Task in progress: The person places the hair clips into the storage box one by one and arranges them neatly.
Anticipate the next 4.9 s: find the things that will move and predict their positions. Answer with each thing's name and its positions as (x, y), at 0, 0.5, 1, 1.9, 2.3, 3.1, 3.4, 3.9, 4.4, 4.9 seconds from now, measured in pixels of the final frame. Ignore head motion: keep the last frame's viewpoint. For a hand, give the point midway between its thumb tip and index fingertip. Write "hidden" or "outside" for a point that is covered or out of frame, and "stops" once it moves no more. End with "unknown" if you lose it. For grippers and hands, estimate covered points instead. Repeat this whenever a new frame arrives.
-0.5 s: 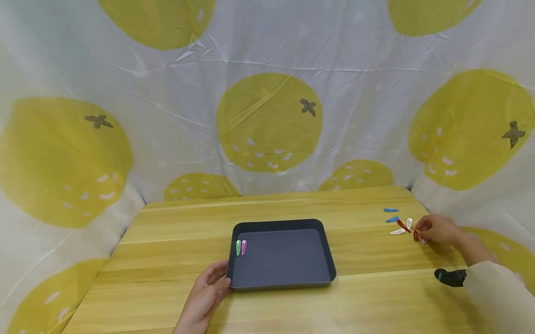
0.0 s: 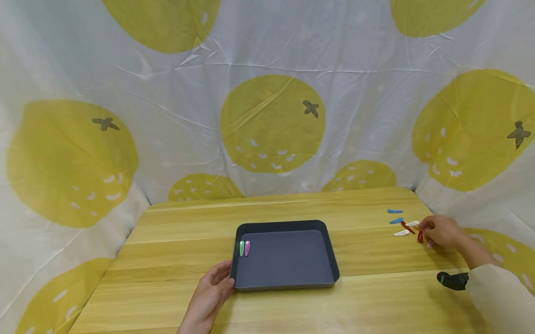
orange hair clip: (421, 229) (417, 226) (405, 223) (380, 217) (366, 216) (343, 216) (332, 218) (314, 225) (292, 234) (277, 240)
right hand: (419, 231) (414, 224) (401, 223) (376, 217) (362, 216) (339, 216) (327, 218) (309, 225) (286, 234) (271, 240)

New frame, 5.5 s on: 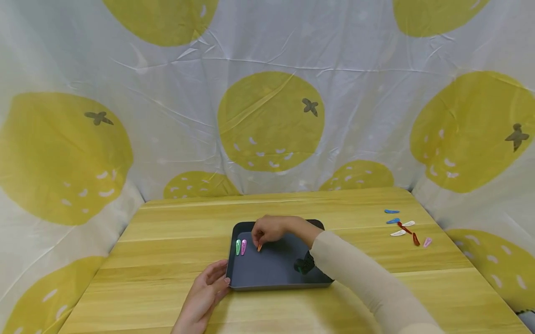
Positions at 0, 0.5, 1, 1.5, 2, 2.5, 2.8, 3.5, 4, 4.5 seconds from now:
orange hair clip: (260, 247) (252, 250) stops
right hand: (252, 246) (244, 250) (242, 250) (242, 247) (250, 241) (265, 235) (276, 229) (304, 219) (329, 217) (359, 216)

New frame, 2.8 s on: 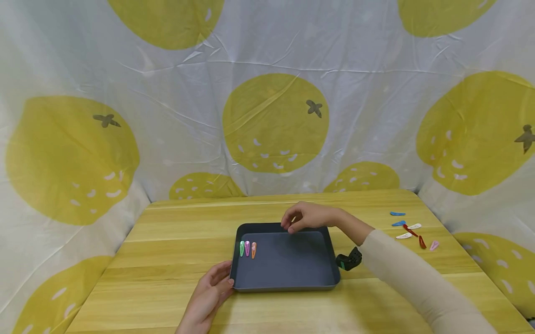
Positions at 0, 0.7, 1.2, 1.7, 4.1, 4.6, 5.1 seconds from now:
light pink hair clip: (434, 246) (434, 246) (434, 246) (434, 246) hidden (433, 245) (424, 239)
right hand: (280, 230) (308, 221) (333, 218) (364, 218) unknown

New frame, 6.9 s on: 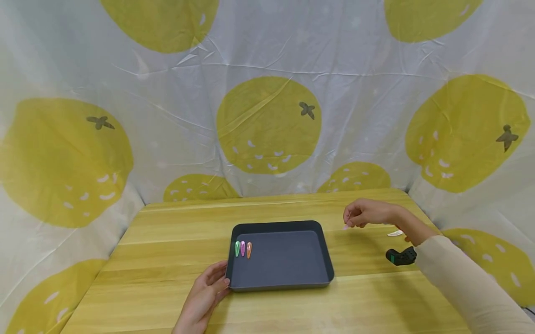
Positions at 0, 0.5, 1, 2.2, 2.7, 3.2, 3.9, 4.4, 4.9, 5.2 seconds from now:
light pink hair clip: (347, 225) (320, 225) (300, 232) (271, 241) (264, 246) (259, 248) (256, 251) stops
right hand: (343, 226) (314, 229) (293, 235) (266, 242) (258, 245) (253, 249) stops

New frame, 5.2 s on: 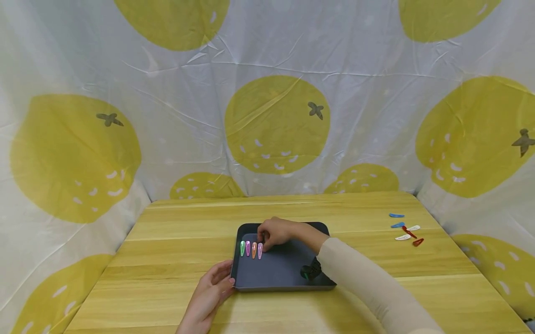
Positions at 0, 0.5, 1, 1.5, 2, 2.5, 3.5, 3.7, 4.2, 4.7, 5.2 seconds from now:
right hand: (256, 248) (261, 244) (271, 239) (284, 236) (300, 230) (325, 224) (368, 222) (373, 222) (396, 233) (413, 244) (413, 247)

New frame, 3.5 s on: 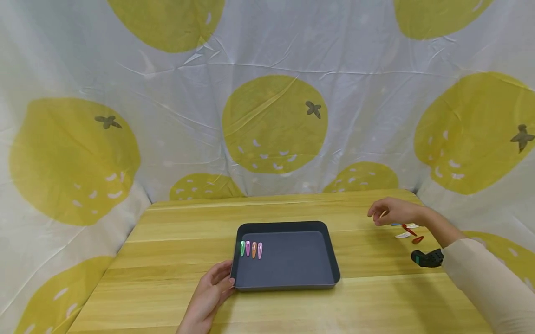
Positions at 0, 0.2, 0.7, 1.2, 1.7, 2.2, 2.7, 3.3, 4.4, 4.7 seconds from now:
red hair clip: (418, 240) (418, 240) (418, 240) (418, 240) (414, 240) (413, 241) (405, 233) (382, 224) (327, 228) (313, 230)
right hand: (367, 221) (372, 221) (395, 230) (413, 242) (413, 245) (409, 244) (402, 235) (377, 223) (319, 226) (306, 229)

